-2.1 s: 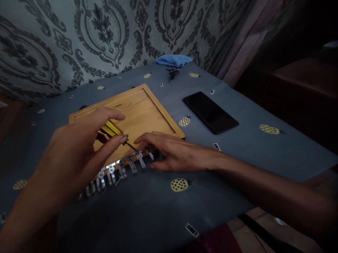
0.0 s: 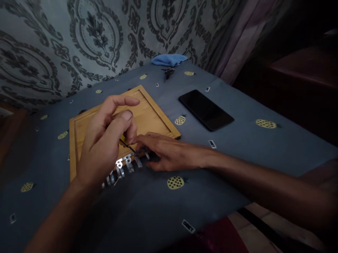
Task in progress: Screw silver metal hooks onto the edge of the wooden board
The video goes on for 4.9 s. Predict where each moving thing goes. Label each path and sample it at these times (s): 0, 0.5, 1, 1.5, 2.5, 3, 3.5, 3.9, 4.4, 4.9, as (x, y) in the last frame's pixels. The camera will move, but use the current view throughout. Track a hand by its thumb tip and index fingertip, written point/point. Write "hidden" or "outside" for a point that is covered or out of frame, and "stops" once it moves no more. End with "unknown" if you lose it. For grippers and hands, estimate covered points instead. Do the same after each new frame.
yellow and black screwdriver: (123, 140) (131, 149) (129, 150) (126, 148) hidden hidden (125, 131) (121, 140) (117, 138) (119, 131)
left hand: (133, 110)/(139, 105) (135, 106)/(143, 106) (119, 96)/(131, 110) (109, 97)/(121, 108) (125, 101)/(139, 119) (124, 103)/(137, 129) (135, 138)/(146, 129) (133, 145)/(139, 139) (140, 126)/(136, 141) (138, 120)/(138, 109)
right hand: (148, 163)/(133, 152) (148, 163)/(132, 152) (148, 164)/(128, 145) (147, 164)/(127, 145) (147, 165)/(130, 153) unknown

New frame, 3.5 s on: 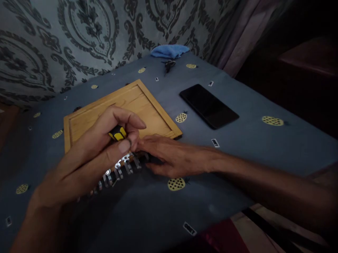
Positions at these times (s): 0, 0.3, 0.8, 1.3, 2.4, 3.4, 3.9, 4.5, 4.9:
yellow and black screwdriver: (120, 134) (116, 143) (112, 141) (114, 134) hidden hidden (81, 152) (79, 149) hidden
left hand: (133, 142)/(145, 131) (131, 149)/(137, 142) (139, 127)/(134, 143) (136, 120)/(136, 108) (91, 96)/(107, 115) (91, 117)/(105, 128) (108, 129)/(128, 134) (99, 115)/(119, 126) (114, 120)/(132, 130)

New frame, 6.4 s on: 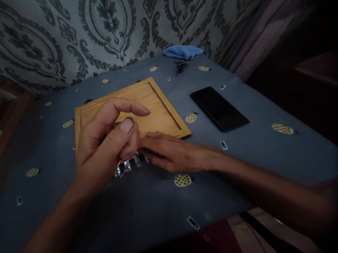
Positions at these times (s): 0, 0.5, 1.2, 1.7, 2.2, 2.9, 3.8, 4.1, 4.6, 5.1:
yellow and black screwdriver: hidden hidden hidden hidden hidden hidden hidden (86, 157) (88, 165) (89, 172)
left hand: (137, 115)/(147, 114) (142, 108)/(154, 112) (102, 118)/(110, 120) (102, 117)/(112, 121) (110, 116)/(125, 122) (108, 123)/(116, 124) (120, 124)/(130, 120) (112, 117)/(131, 134) (103, 106)/(123, 133) (79, 111)/(94, 129)
right hand: (148, 156)/(130, 151) (143, 154)/(139, 160) (135, 158)/(126, 161) (136, 157)/(123, 157) (136, 157)/(122, 157) (137, 158)/(119, 155) (136, 159)/(122, 164) (136, 159)/(123, 162) (137, 160)/(120, 161) (125, 158)/(109, 162)

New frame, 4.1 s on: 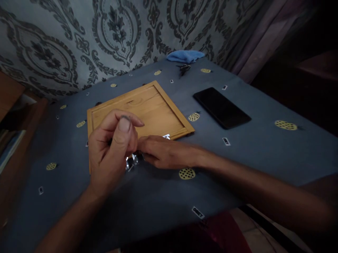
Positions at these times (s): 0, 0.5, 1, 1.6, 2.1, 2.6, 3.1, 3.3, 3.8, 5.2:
yellow and black screwdriver: (110, 141) (110, 149) (109, 156) (108, 156) (101, 151) (95, 145) (100, 145) (109, 153) (112, 155) hidden
left hand: (129, 111)/(142, 125) (122, 104)/(137, 125) (103, 108)/(114, 122) (103, 111)/(115, 124) (110, 118)/(119, 121) (80, 104)/(108, 125) (105, 109)/(116, 120) (96, 103)/(107, 118) (90, 106)/(106, 120) (105, 113)/(116, 119)
right hand: (143, 154)/(131, 157) (144, 155)/(128, 156) (134, 153)/(119, 156) (134, 153)/(122, 157) (133, 155)/(121, 158) (134, 154)/(118, 154) (134, 154)/(120, 156) (134, 153)/(119, 154) (135, 155)/(119, 154) (132, 157)/(124, 162)

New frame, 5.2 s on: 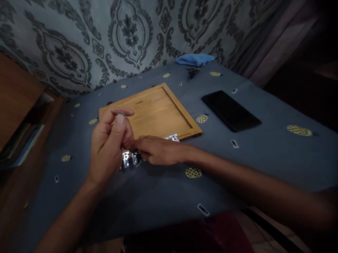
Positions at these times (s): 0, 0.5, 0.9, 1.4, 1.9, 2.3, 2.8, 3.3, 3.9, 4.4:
yellow and black screwdriver: hidden hidden (113, 154) (112, 153) (111, 152) (114, 152) (112, 154) (113, 153) (115, 154) (96, 158)
left hand: (126, 109)/(134, 115) (129, 114)/(135, 123) (99, 116)/(107, 124) (104, 120)/(110, 123) (99, 109)/(113, 119) (105, 114)/(118, 122) (98, 116)/(109, 124) (102, 113)/(112, 122) (106, 114)/(118, 123) (81, 120)/(92, 128)
right hand: (142, 153)/(134, 158) (141, 152)/(132, 157) (133, 155)/(118, 156) (136, 154)/(117, 154) (135, 155)/(121, 157) (135, 154)/(123, 157) (136, 154)/(117, 153) (137, 154)/(117, 156) (137, 155)/(121, 158) (127, 156)/(111, 158)

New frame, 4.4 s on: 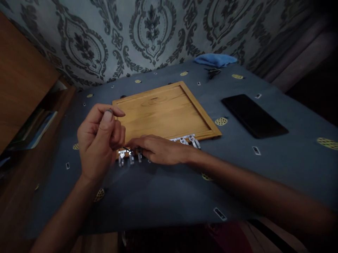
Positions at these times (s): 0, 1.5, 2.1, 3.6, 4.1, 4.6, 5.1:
left hand: (114, 106)/(124, 116) (120, 106)/(129, 114) (127, 114)/(135, 122) (122, 116)/(131, 119) (120, 105)/(129, 115) (127, 110)/(135, 118) (114, 115)/(127, 121)

